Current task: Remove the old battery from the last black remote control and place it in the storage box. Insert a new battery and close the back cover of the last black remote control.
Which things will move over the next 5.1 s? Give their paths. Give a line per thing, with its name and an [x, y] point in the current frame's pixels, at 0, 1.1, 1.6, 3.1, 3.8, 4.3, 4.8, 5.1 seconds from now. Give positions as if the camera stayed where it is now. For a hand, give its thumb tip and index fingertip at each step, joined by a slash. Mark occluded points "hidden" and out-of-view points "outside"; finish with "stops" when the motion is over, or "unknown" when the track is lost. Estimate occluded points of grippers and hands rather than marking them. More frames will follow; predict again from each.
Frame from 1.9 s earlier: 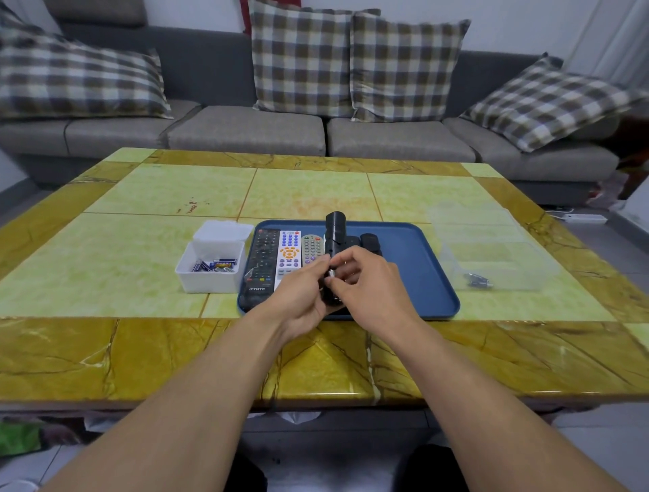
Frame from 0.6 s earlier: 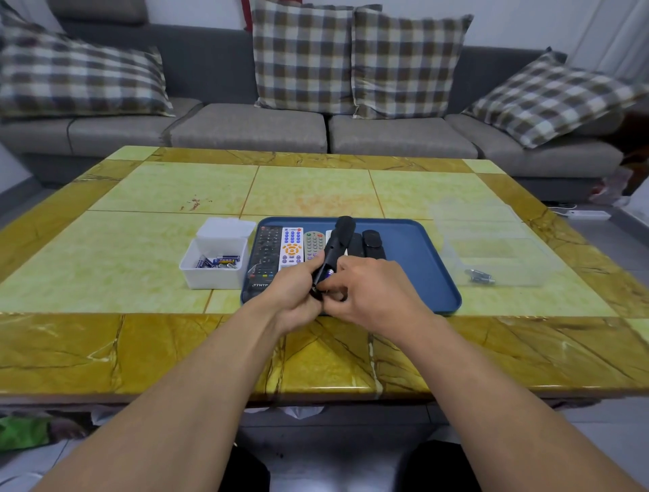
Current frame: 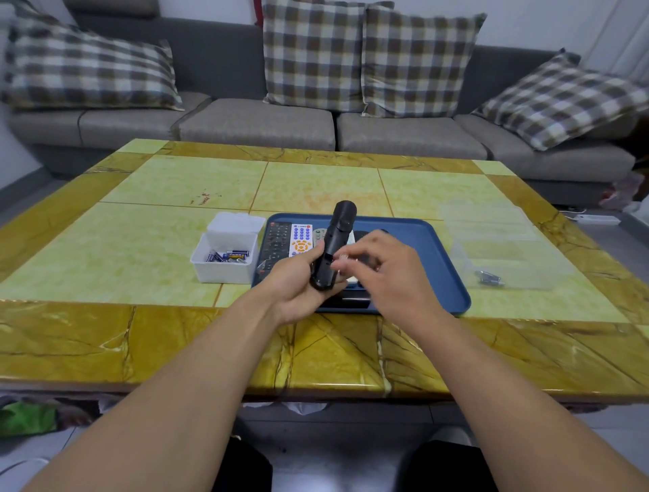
slim black remote control: [334, 244] [153, 246] [156, 244] [399, 239] [399, 235] [371, 240] [332, 244] [334, 246]
purple used batteries: [340, 263] [220, 253] [219, 257] hidden hidden hidden hidden hidden
small purple battery: [488, 277] [488, 277] [488, 277] [488, 277] [480, 265] [408, 235] [352, 246] [348, 252]
small purple battery: [493, 281] [493, 281] [493, 281] [493, 281] [461, 252] [430, 224] [385, 238] [358, 246]
left hand: [323, 243]/[344, 248] [144, 252]/[163, 246] [146, 249]/[165, 244] [391, 232]/[408, 239] [392, 231]/[406, 233] [364, 240]/[383, 243] [325, 243]/[344, 246] [326, 246]/[343, 249]
right hand: [339, 260]/[337, 256] [231, 254]/[219, 255] [233, 257]/[209, 258] [509, 255]/[494, 262] [481, 265]/[500, 268] [412, 225]/[414, 222] [354, 247]/[347, 248] [346, 253]/[346, 248]

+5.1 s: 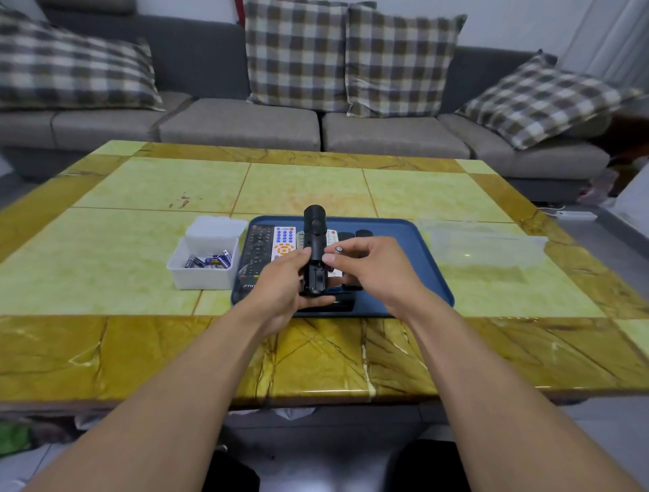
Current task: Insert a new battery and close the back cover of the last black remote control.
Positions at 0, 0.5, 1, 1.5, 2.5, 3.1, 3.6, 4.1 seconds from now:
slim black remote control: [315, 250] [327, 252] [309, 250] [303, 246] [296, 239] [255, 249] [247, 249] [257, 250]
black remote back cover: [333, 305] [333, 305] [333, 305] [333, 305] [333, 305] [315, 304] [314, 307] [326, 286]
small purple battery: [330, 256] [327, 277] [318, 278] [326, 275] [322, 264] [291, 269] [284, 268] [290, 266]
small purple battery: [340, 250] [362, 253] [383, 257] [345, 248] [327, 259] [294, 265] [287, 263] [292, 262]
left hand: [307, 249]/[325, 252] [322, 251]/[345, 257] [312, 256]/[327, 253] [325, 261]/[318, 243] [325, 254]/[320, 244] [286, 259]/[276, 252] [279, 254]/[271, 253] [283, 253]/[280, 252]
right hand: [327, 257]/[328, 251] [319, 274]/[328, 262] [366, 259]/[358, 245] [337, 253]/[343, 249] [333, 265]/[356, 264] [319, 305]/[324, 285] [318, 319]/[329, 292] [326, 300]/[338, 284]

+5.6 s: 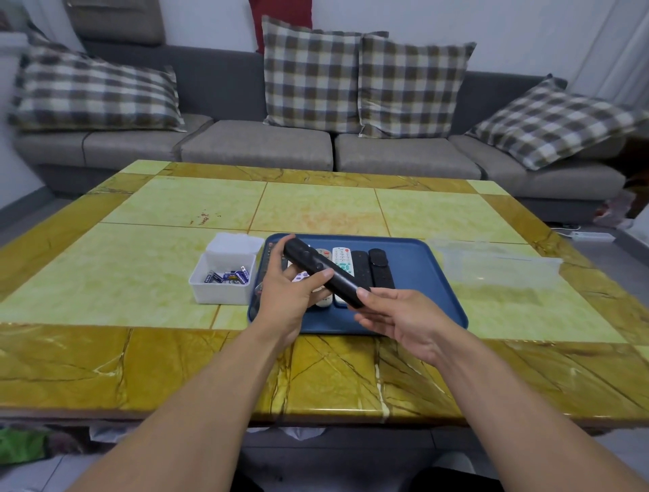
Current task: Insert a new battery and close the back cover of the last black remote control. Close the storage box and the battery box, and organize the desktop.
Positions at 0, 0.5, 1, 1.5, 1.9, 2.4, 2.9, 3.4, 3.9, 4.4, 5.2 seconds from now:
slim black remote control: [324, 272] [356, 278] [413, 278] [404, 273] [401, 269] [404, 280] stops
black remote back cover: [345, 287] [372, 297] hidden hidden hidden hidden hidden hidden hidden hidden hidden
white lidded plastic box: [226, 275] [226, 275] [226, 275] [226, 275] [226, 275] [207, 269] [206, 265] [218, 277] [229, 276] [212, 280] [212, 280]
left hand: [331, 275]/[302, 238] [355, 281]/[329, 234] [271, 264]/[247, 243] [242, 272]/[222, 258] [241, 272]/[215, 254] [216, 279]/[201, 275] [215, 277]/[201, 272] [201, 272]/[195, 264] [201, 275]/[195, 266] [244, 246]/[230, 226] [472, 220]/[427, 230]
right hand: [357, 294]/[352, 296] [371, 280]/[350, 286] [416, 286]/[426, 283] [404, 281]/[407, 271] [401, 269]/[403, 257] [234, 232]/[246, 214] [223, 196]/[243, 223] [237, 287]/[251, 279] [255, 289]/[245, 262] [378, 241]/[366, 214] [473, 297]/[478, 305]

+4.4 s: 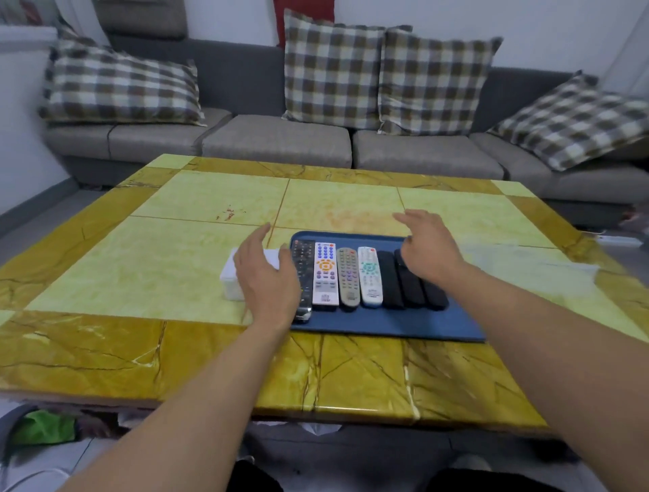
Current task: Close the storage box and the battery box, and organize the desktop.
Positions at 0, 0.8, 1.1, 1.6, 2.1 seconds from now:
clear lidded plastic box: [531, 272] [526, 282] [534, 275] [525, 290] [524, 293]
left hand: [280, 244]/[266, 223] [508, 224]/[458, 232] [530, 205]/[527, 235] [526, 301]/[518, 285] [526, 294]/[510, 296]
right hand: [411, 242]/[398, 215] [507, 303]/[511, 310] [504, 299]/[508, 306] [613, 312]/[574, 280] [587, 298]/[569, 283]

